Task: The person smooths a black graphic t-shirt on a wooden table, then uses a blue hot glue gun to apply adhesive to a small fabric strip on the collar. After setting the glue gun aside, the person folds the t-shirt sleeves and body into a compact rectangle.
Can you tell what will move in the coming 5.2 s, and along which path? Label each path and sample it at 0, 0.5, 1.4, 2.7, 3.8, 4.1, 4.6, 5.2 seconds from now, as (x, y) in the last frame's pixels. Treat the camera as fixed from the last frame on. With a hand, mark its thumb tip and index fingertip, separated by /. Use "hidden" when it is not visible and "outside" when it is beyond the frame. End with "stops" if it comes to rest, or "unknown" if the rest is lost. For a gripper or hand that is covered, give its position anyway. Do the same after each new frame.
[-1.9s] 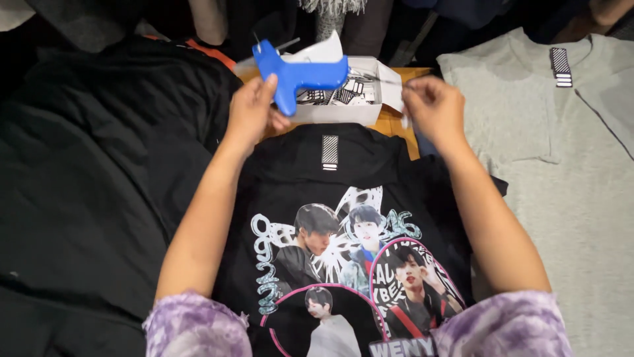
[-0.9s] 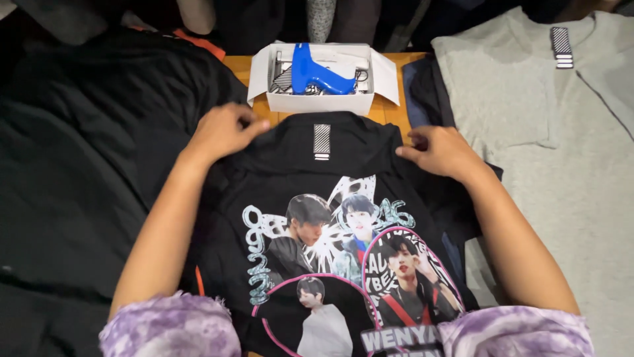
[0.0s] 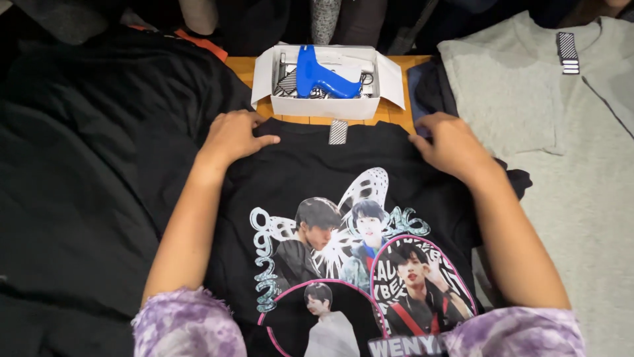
black graphic t-shirt: (342, 248) (343, 244) (351, 247) (376, 238) (356, 232) (345, 227) (352, 252) (338, 247)
left hand: (276, 139)/(263, 124) (266, 138)/(262, 108) (402, 170)/(419, 152) (550, 95)/(522, 96) (527, 247)/(523, 241) (474, 265)/(472, 257) (377, 116)/(417, 134) (362, 167)/(349, 140)
right hand: (414, 139)/(414, 128) (412, 147)/(414, 137) (497, 191)/(514, 155) (611, 200)/(619, 208) (603, 191)/(596, 196) (609, 173)/(613, 190) (476, 128)/(455, 118) (405, 179)/(413, 153)

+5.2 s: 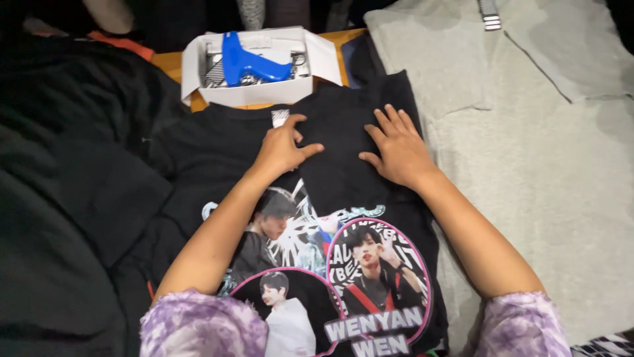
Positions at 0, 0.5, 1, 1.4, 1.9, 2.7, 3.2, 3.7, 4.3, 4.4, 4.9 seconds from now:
black graphic t-shirt: (302, 228) (305, 227) (294, 230) (291, 230) (282, 232) (285, 229) (250, 246) (270, 236) (310, 220) (312, 217) (307, 223)
left hand: (317, 146)/(304, 120) (218, 166)/(206, 147) (156, 182)/(142, 154) (143, 172)/(120, 144) (115, 181)/(86, 136) (62, 166)/(65, 169) outside (112, 182)/(118, 176) (155, 138)/(136, 132) (155, 143)/(139, 129) (154, 149)/(124, 140)
right hand: (360, 154)/(367, 128) (349, 155)/(353, 135) (157, 139)/(156, 133) (154, 136)/(154, 135) (139, 153)/(137, 147) (142, 133)/(135, 114) (24, 172)/(8, 167) (97, 133)/(81, 122) (282, 158)/(282, 158) (288, 155)/(287, 157) (308, 147)/(304, 141)

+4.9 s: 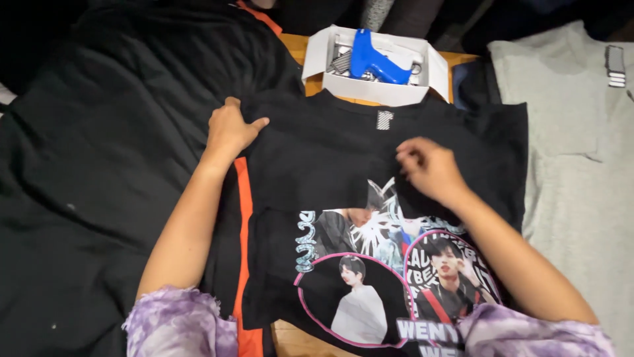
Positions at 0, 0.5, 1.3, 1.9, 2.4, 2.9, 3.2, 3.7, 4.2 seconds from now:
black graphic t-shirt: (376, 228) (369, 223) (366, 209) (373, 208) (383, 204) (392, 181) (400, 160) (395, 156) (416, 133)
left hand: (262, 121)/(237, 106) (254, 104)/(249, 89) (244, 109)/(229, 87) (245, 201)/(241, 206) (244, 187)/(240, 203) (222, 158)/(230, 167) (256, 71)/(236, 91) (270, 118)/(271, 125) (227, 76)/(242, 65)
right hand: (402, 156)/(400, 150) (451, 124)/(459, 116) (472, 114)/(479, 93) (512, 206)/(512, 204) (544, 235)/(539, 234) (581, 214)/(571, 219) (577, 127)/(581, 120) (523, 162)/(544, 184) outside/(616, 147)

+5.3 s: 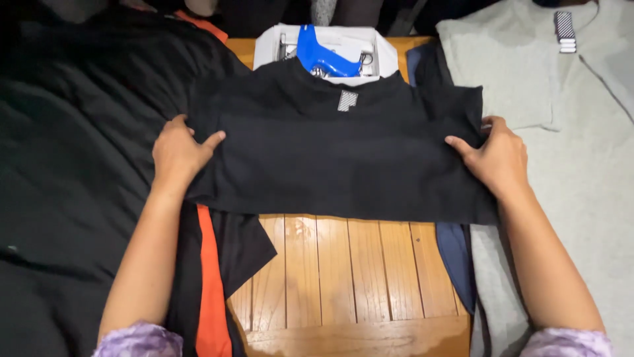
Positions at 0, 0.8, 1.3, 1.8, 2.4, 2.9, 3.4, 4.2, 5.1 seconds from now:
black graphic t-shirt: (342, 151) (334, 152) (373, 160) (553, 141) (549, 84) (550, 80) (549, 89) (544, 91) (565, 87)
left hand: (222, 134)/(184, 117) (238, 126)/(220, 124) (203, 101)/(186, 81) (447, 57)/(423, 20) (455, 73)/(439, 63) (475, 80)/(463, 68) (475, 104)/(458, 96) (447, 29)/(445, 23) (493, 149)/(516, 125)
right hand: (450, 139)/(484, 124) (409, 143)/(435, 138) (504, 128)/(512, 132) outside outside outside outside (591, 29)/(594, 15) (565, 120)/(571, 113)

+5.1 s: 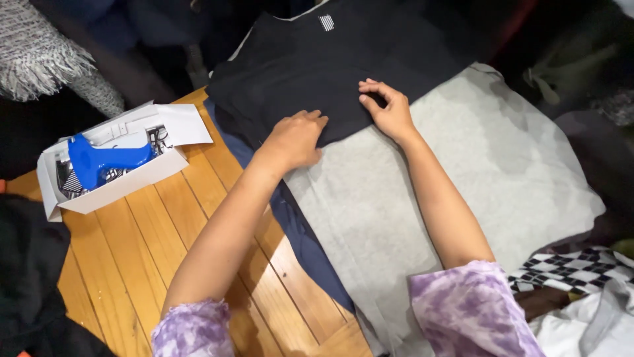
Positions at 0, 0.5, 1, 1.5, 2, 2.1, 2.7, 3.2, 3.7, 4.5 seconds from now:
black graphic t-shirt: (342, 71) (341, 78) (350, 92) (377, 126) (393, 162) (392, 157) (392, 163) (403, 168) stops
left hand: (318, 151)/(327, 120) (293, 126)/(293, 128) (369, 176)/(349, 151) (408, 247)/(397, 236) (447, 301)/(436, 289) (444, 307)/(445, 277) (451, 328)/(458, 317) (362, 166)/(357, 140) (337, 120)/(329, 95) (319, 112)/(304, 93)
right hand: (360, 97)/(359, 90) (348, 137)/(349, 109) (446, 91)/(450, 79) (566, 164)/(555, 147) (608, 169)/outside (590, 185)/(615, 172) (594, 192)/(599, 179) (378, 105)/(393, 87) (363, 79)/(381, 77) (284, 50)/(303, 35)

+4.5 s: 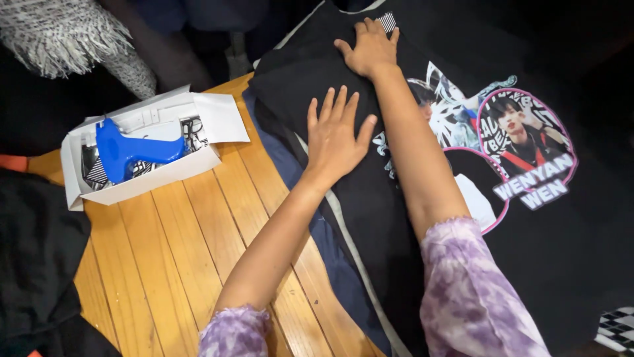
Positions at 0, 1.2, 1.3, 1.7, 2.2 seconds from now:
left hand: (372, 118)/(356, 94) (372, 114)/(360, 89) (412, 139)/(407, 106) (437, 159)/(437, 130) (424, 211)/(426, 181)
right hand: (336, 40)/(357, 25) (454, 116)/(464, 90) (490, 119)/(504, 96) (532, 92)/(545, 87) (569, 163)/(592, 156)

